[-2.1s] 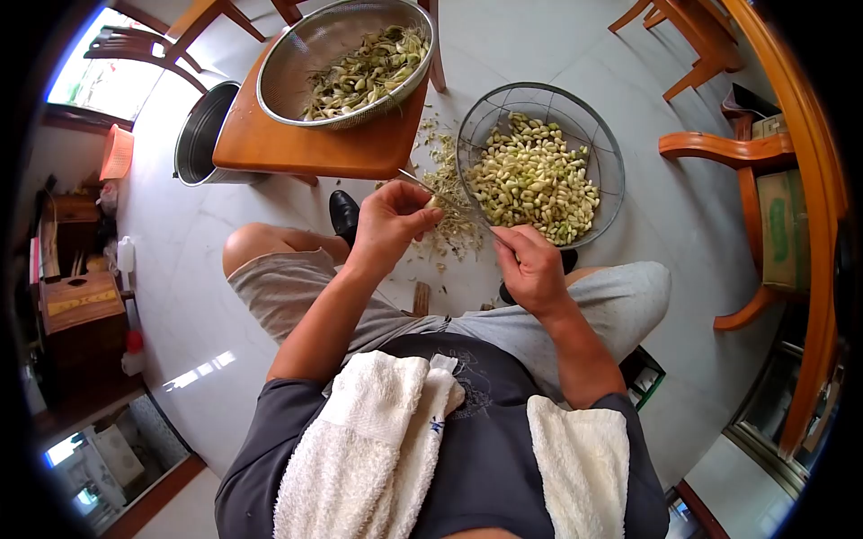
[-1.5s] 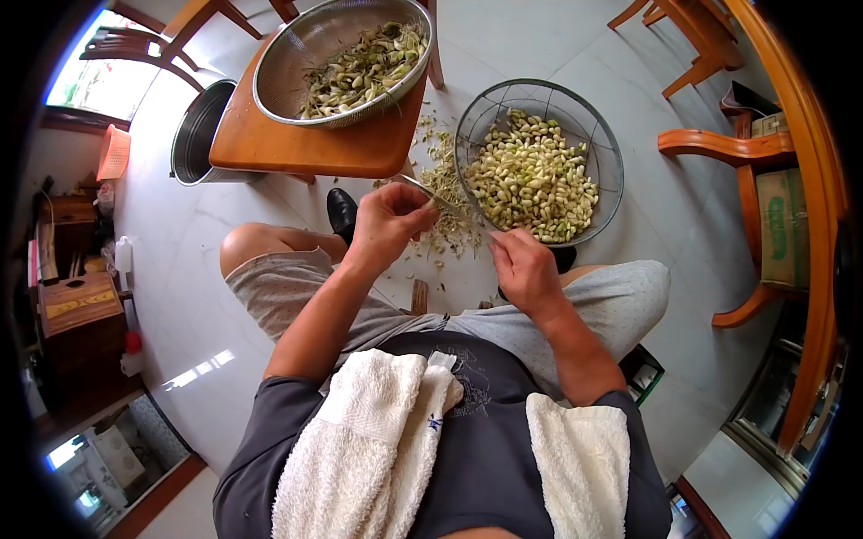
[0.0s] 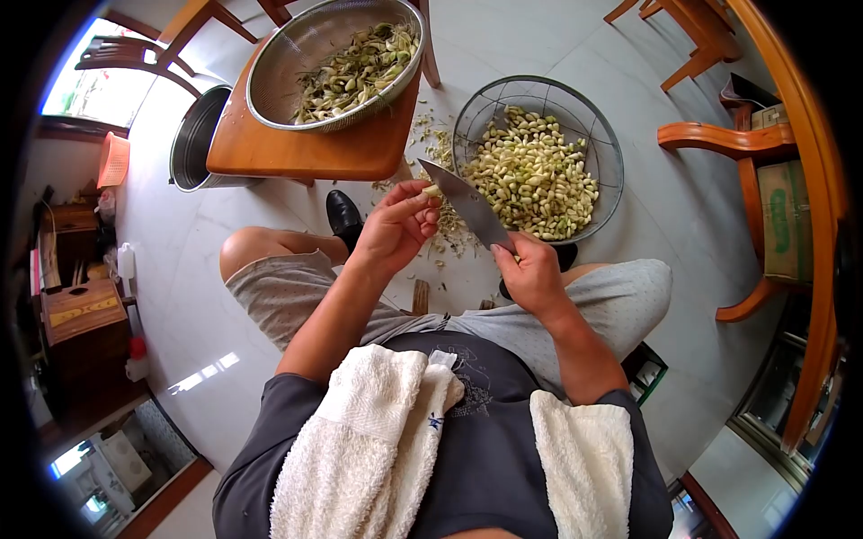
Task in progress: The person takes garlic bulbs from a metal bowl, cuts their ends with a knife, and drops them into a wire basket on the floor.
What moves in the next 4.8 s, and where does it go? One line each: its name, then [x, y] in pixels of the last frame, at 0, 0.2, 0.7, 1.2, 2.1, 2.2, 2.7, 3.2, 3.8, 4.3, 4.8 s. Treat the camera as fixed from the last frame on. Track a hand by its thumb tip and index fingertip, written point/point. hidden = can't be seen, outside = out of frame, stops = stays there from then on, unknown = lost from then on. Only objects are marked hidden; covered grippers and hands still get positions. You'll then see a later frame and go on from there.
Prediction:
steel kitchen knife: [473, 212] [466, 214] [458, 212] [455, 222] [463, 247] [464, 249] [452, 253] [450, 247] [511, 184] [486, 207] [469, 208]
plump white garlic bulb: hidden hidden hidden hidden hidden hidden hidden [340, 11] [342, 85] [449, 185] [437, 188]
left hand: [419, 192]/[426, 184] [422, 193]/[419, 185] [426, 202]/[423, 197] [425, 206]/[423, 206] [489, 100]/[483, 93] [416, 39]/[418, 42] [363, 40]/[356, 37] [341, 23]/[333, 21] [339, 96]/[333, 88] [443, 185]/[444, 179] [443, 193]/[440, 185]
right hand: [498, 249]/[498, 243] [498, 249]/[496, 237] [497, 250]/[494, 234] [498, 251]/[492, 235] [489, 269]/[496, 269] [487, 270]/[495, 270] [480, 273]/[485, 271] [479, 269]/[486, 269] [522, 227]/[523, 225] [517, 241]/[515, 221] [511, 245]/[507, 220]

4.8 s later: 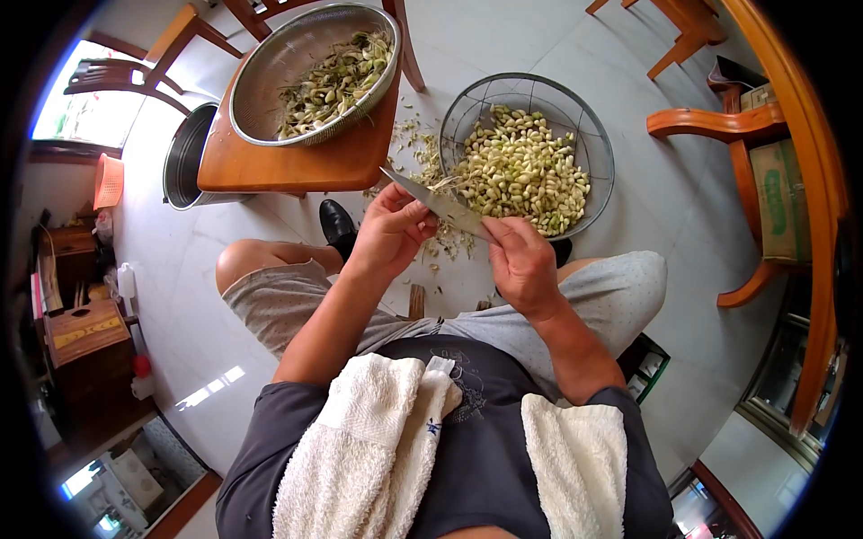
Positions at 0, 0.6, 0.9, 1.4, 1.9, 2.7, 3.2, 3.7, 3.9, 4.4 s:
steel kitchen knife: [450, 212] [467, 209] [467, 204] [467, 201] [459, 208] [444, 211] [461, 235] [459, 246] [452, 250] [445, 254]
plump white garlic bulb: [417, 193] [405, 197] [405, 187] [409, 186] [410, 185] [407, 199] [405, 207] hidden hidden hidden
left hand: [424, 198]/[420, 190] [400, 199]/[408, 189] [396, 193]/[404, 180] [402, 189]/[403, 179] [404, 188]/[405, 179] [412, 199]/[416, 199] [398, 209]/[403, 204] [453, 94]/[452, 95] [342, 41]/[344, 40] [344, 60]/[347, 53]
right hand: [495, 246]/[489, 221] [490, 242]/[492, 238] [491, 242]/[492, 236] [492, 241]/[491, 232] [486, 244]/[485, 237] [485, 246]/[479, 230] [489, 260]/[495, 261] [484, 269]/[491, 268] [478, 271]/[486, 270] [474, 273]/[479, 273]

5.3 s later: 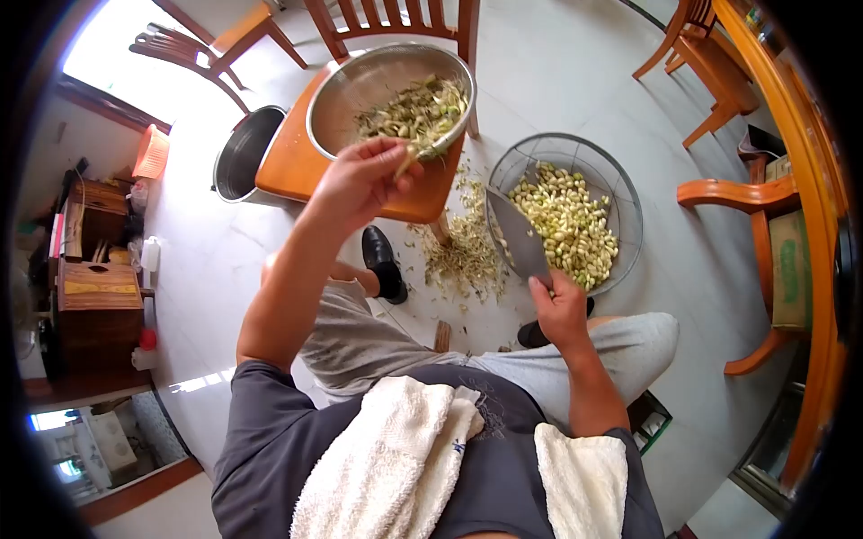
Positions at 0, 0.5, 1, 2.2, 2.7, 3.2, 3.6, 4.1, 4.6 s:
steel kitchen knife: [520, 243] [493, 254] [485, 267] [508, 258] [517, 251] [503, 256] [505, 284] [498, 288] [486, 292]
small cream garlic bulb: [406, 159] [472, 254] hidden [465, 254] [464, 230] [467, 235] [489, 227] hidden hidden
left hand: [397, 148]/[408, 146] [465, 248]/[468, 250] [459, 253]/[464, 252] [463, 254]/[467, 246] [462, 235]/[462, 220] [468, 240]/[465, 227] [488, 234]/[486, 219] [476, 123]/[473, 122] [403, 138]/[402, 131]
right hand: [535, 282]/[536, 279] [527, 292]/[525, 277] [524, 294]/[521, 276] [526, 293]/[531, 293] [533, 288]/[534, 280] [526, 290]/[526, 281] [521, 309]/[526, 311] [517, 312]/[524, 314] [510, 314]/[514, 315]

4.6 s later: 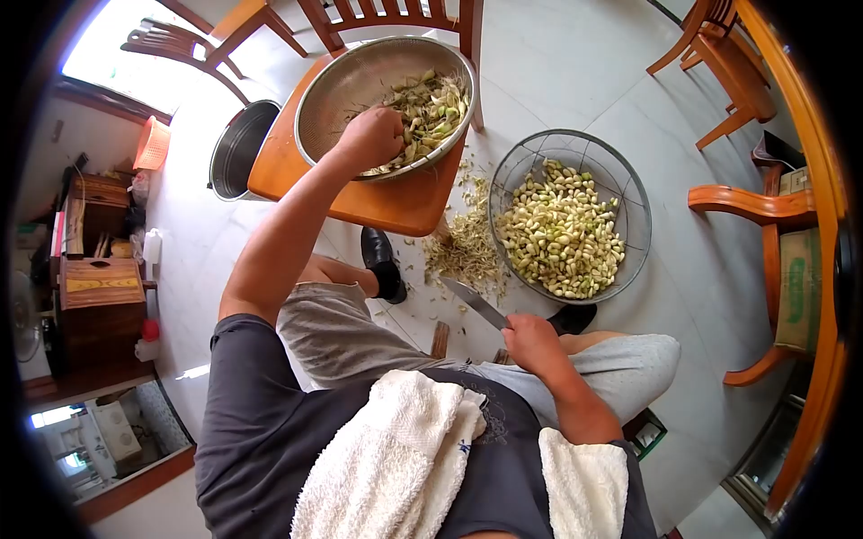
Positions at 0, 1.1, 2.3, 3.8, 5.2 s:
steel kitchen knife: [483, 307] [515, 271] [482, 286] [479, 285] [492, 290]
left hand: [397, 142]/[396, 135] [390, 162]/[400, 153] [454, 265]/[457, 259] [454, 270]/[450, 263] [446, 107]/[445, 100]
right hand: [506, 332]/[510, 331] [531, 311]/[533, 307] [520, 317]/[518, 301] [516, 320]/[512, 301] [513, 324]/[521, 324]

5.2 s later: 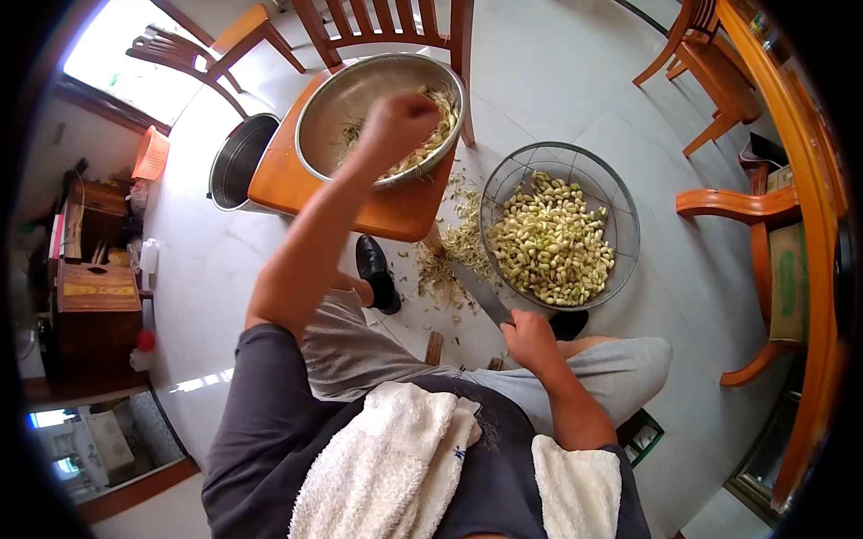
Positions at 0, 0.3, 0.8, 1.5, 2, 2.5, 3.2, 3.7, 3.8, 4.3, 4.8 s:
steel kitchen knife: [483, 294] [476, 309] [480, 297] [483, 294] [508, 266] [484, 270] [481, 270] [496, 277] [495, 276] [493, 276] [478, 284]
slender pale garlic bulb: hidden hidden hidden hidden [386, 170] [458, 264] [460, 262] [458, 259] [461, 264] [452, 258] [475, 253]
left hand: [437, 118]/[436, 112] [380, 96]/[388, 89] [370, 88]/[369, 84] [382, 92]/[379, 91] [372, 170]/[376, 165] [459, 267]/[454, 260] [463, 263]/[458, 258] [449, 257]/[453, 249] [452, 257]/[456, 248] [453, 262]/[458, 255] [462, 269]/[465, 279]
right hand: [504, 326]/[512, 326] [494, 330]/[501, 330] [499, 321]/[503, 321] [500, 320]/[507, 320] [521, 308]/[524, 307] [516, 309]/[517, 296] [513, 309]/[511, 295] stops

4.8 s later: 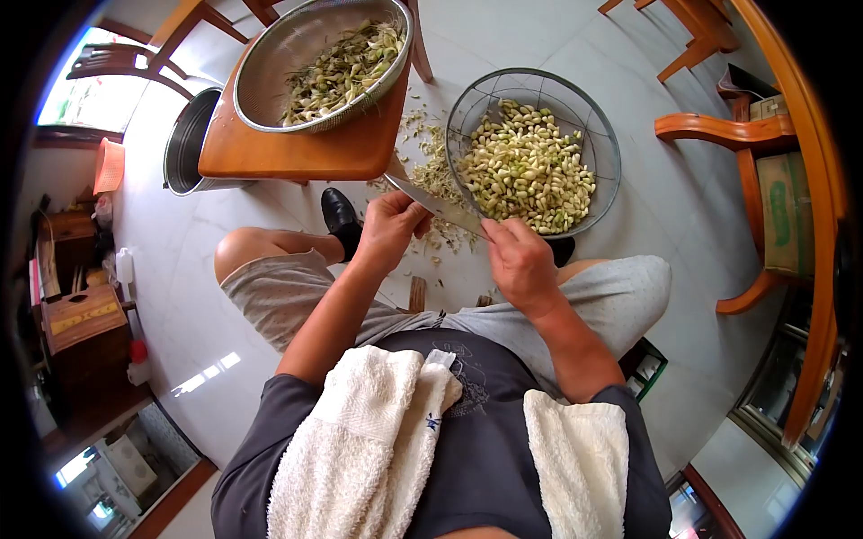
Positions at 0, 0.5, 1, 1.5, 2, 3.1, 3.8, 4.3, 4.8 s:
steel kitchen knife: [448, 212] [448, 208] [469, 234] [458, 235] [453, 235] [442, 216] [459, 205] [487, 186] [456, 207]
slender pale garlic bulb: [440, 178] [468, 167] [500, 157] hidden hidden hidden hidden hidden hidden
left hand: [429, 198]/[433, 210] [428, 201]/[438, 215] [497, 174]/[503, 151] [377, 13]/[372, 15] [363, 24]/[353, 21] [416, 195]/[424, 193] [396, 198]/[403, 195] [399, 189]/[398, 175] [414, 196]/[409, 181]
right hand: [495, 240]/[487, 225] [493, 244]/[490, 230] [485, 255]/[493, 252] [484, 259]/[491, 259] [481, 256]/[484, 257] [495, 247]/[487, 221] [486, 241]/[491, 234] [503, 233]/[503, 227] [486, 248]/[483, 237]

